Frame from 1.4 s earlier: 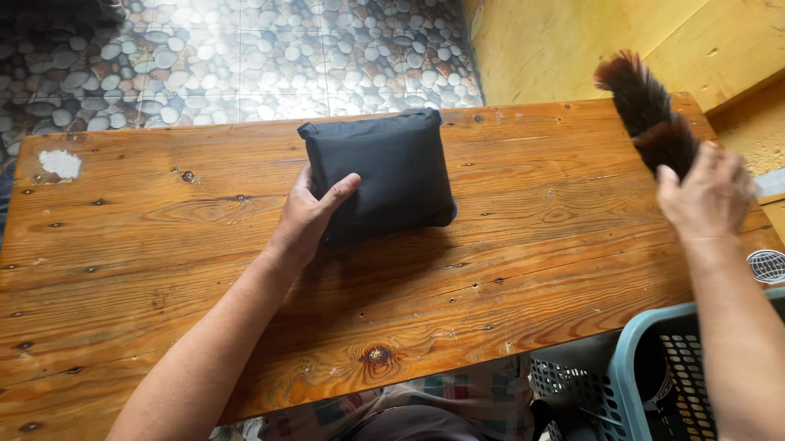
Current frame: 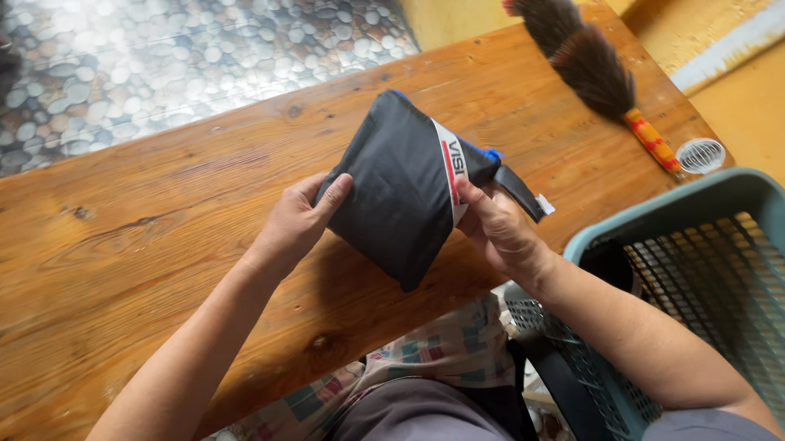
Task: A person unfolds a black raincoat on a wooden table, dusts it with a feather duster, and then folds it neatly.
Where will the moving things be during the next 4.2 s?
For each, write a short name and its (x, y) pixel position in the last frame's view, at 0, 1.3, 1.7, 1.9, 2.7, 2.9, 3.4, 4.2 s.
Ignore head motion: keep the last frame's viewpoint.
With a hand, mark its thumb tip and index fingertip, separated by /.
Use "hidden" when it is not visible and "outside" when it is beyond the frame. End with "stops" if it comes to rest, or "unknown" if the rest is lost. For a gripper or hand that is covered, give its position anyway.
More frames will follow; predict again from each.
black pouch with white label: (400, 186) (679, 281) (661, 280) (635, 325) hidden hidden hidden hidden
black raincoat with silver stripe: hidden hidden hidden hidden (40, 328) (40, 328) (40, 328) (14, 392)
left hand: (349, 184)/(355, 189) (662, 302)/(655, 299) (664, 300)/(657, 297) (635, 318)/(633, 313) (163, 276)/(117, 248) (138, 265)/(96, 245) outside outside
right hand: (457, 180)/(444, 167) (601, 313)/(599, 315) (580, 313)/(569, 343) (596, 367)/(604, 394) (325, 215)/(315, 167) (286, 210)/(271, 177) (265, 177)/(253, 141) outside

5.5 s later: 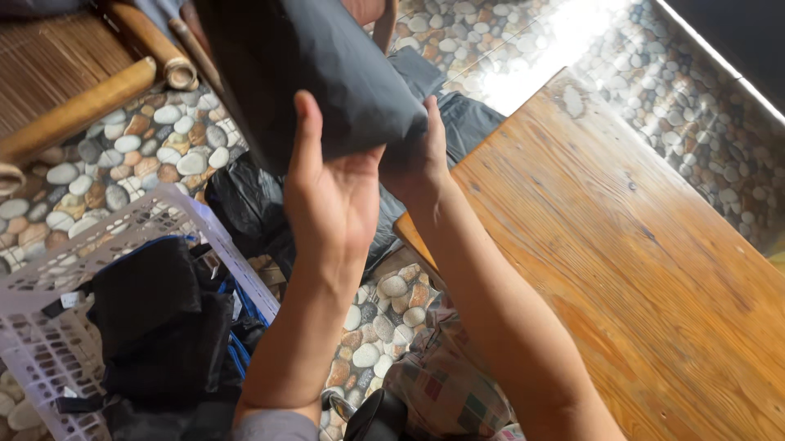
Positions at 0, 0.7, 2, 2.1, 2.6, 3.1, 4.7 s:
black raincoat with silver stripe: (307, 74) (621, 215) (633, 270) (628, 268) (648, 267) (666, 282) (627, 316)
left hand: (306, 106)/(340, 85) (599, 250)/(616, 229) (630, 189)/(661, 145) (638, 199)/(676, 153) (669, 182)/(672, 170) (686, 182)/(693, 171) (628, 338)/(656, 277)
right hand: (429, 99)/(380, 92) outside outside outside outside outside outside

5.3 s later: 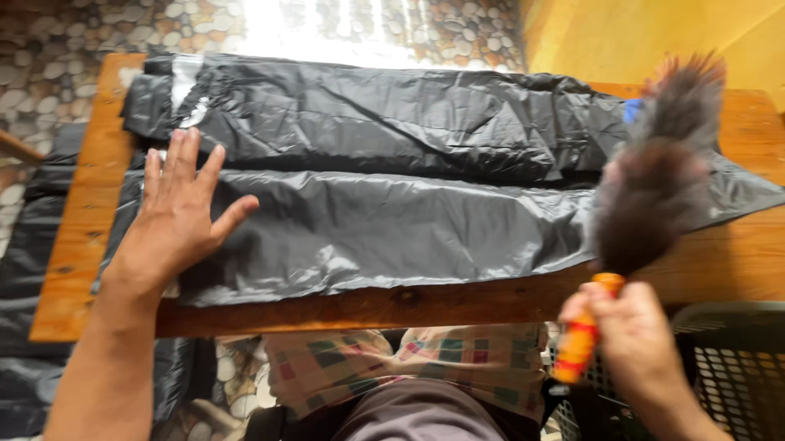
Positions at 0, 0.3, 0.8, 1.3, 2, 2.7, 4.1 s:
feather duster with orange handle: (643, 206) (323, 254) (384, 230) (544, 233) (432, 226) (644, 239) (425, 221)
black raincoat with silver stripe: (411, 178) (421, 177) (439, 182) (392, 178) (390, 176) (416, 173) (392, 184)
left hand: (255, 213)/(223, 155) (186, 173)/(176, 147) (202, 174)/(179, 137) (227, 199)/(196, 156) (191, 173)/(191, 157) (257, 120)/(260, 61) (251, 311)/(226, 261)
right hand: (588, 301)/(592, 312) (397, 331)/(404, 339) (395, 329)/(403, 339) (525, 320)/(517, 337) (427, 324)/(429, 333) (596, 297)/(577, 316) (377, 344)/(382, 351)

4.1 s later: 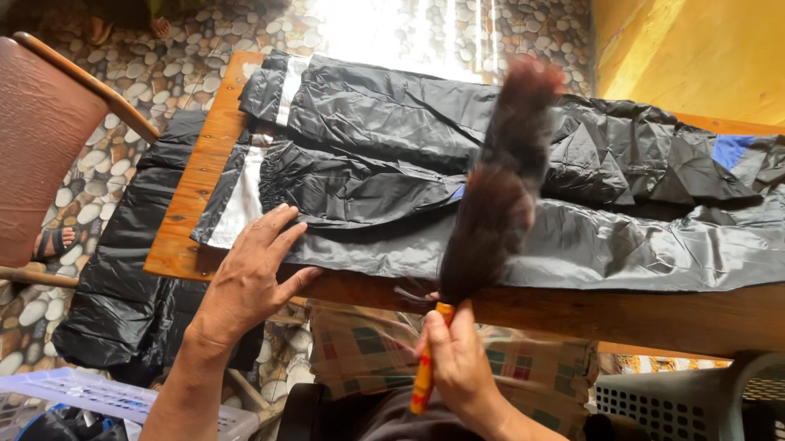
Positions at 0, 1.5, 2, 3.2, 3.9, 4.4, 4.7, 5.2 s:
feather duster with orange handle: (487, 220) (478, 242) (747, 264) (736, 252) (507, 213) (604, 230) (399, 241) (379, 250)
black raincoat with silver stripe: (460, 184) (512, 193) (495, 189) (494, 188) (469, 187) (478, 188) (486, 191) (470, 196)
left hand: (319, 280)/(305, 232) (305, 124)/(298, 128) (416, 105)/(411, 88) (432, 276)/(431, 255) (372, 287)/(366, 248) (359, 260)/(349, 251) (344, 256)/(338, 250) (323, 236)/(312, 222)
right hand: (425, 332)/(428, 342) (457, 340)/(458, 353) (689, 318)/(669, 321) (631, 342)/(642, 327) (440, 328)/(455, 303) (525, 319)/(530, 318) (456, 348)/(464, 296) (447, 358)/(452, 302)

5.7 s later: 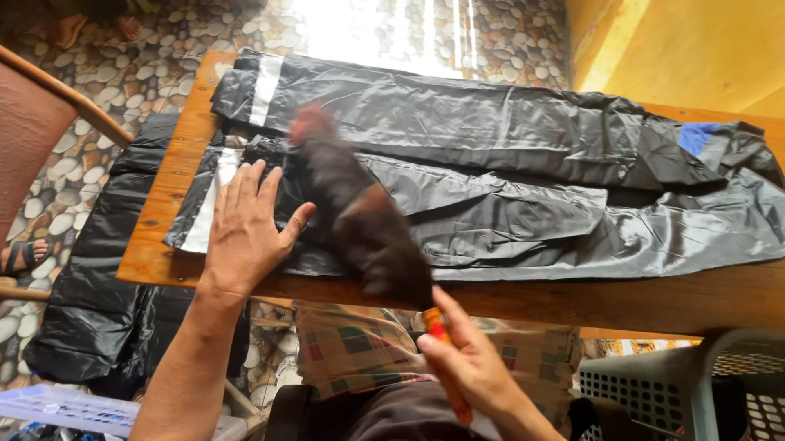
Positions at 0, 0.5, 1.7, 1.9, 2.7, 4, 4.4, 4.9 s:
feather duster with orange handle: (374, 235) (391, 239) (563, 236) (588, 246) (776, 246) (439, 180) (423, 208) (361, 247)
black raincoat with silver stripe: (460, 175) (469, 178) (461, 181) (464, 186) (458, 171) (481, 186) stops
left hand: (307, 213)/(272, 175) (329, 152)/(310, 132) (439, 101)/(430, 90) (456, 104)/(452, 87) (471, 76)/(458, 75) (358, 273)/(332, 213) (349, 273)/(332, 223) (351, 271)/(333, 222)
right hand: (434, 339)/(443, 288) (443, 346)/(451, 292) (562, 357)/(572, 313) (527, 352)/(546, 326) (681, 331)/(702, 313) (413, 288)/(434, 245) (463, 320)/(464, 272) (441, 354)/(435, 299)

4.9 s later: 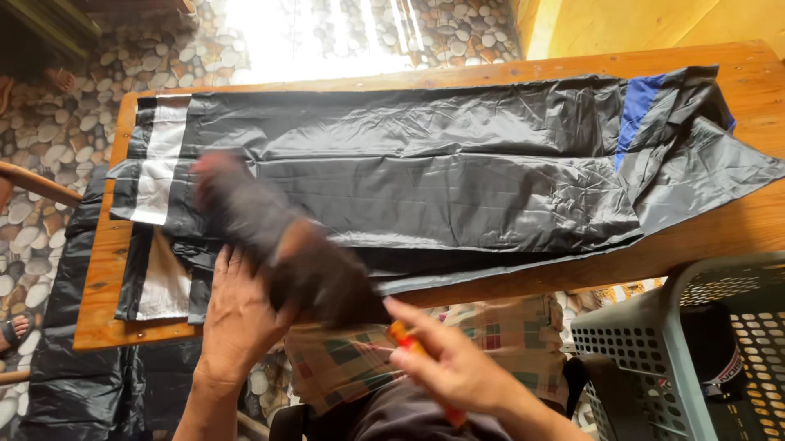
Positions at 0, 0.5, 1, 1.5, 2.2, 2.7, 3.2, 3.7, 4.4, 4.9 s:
feather duster with orange handle: (309, 267) (387, 233) (328, 259) (637, 158) (584, 151) (304, 241) (370, 173) (639, 185) (729, 18) hidden
left hand: (308, 293)/(279, 248) (311, 271)/(293, 238) (307, 260)/(289, 227) (336, 222)/(335, 230) (329, 108)/(313, 76) (209, 108)/(202, 102) (142, 116)/(153, 117) (210, 151)/(195, 139) (202, 148)/(191, 134) (183, 211)/(208, 191)
right hand: (409, 356)/(396, 301) (443, 345)/(439, 290) (416, 356)/(407, 302) (589, 296)/(600, 248) (559, 286)/(576, 236) (383, 328)/(378, 269) (361, 300)/(373, 245) (577, 266)/(604, 245) (692, 86)/(702, 92) unknown

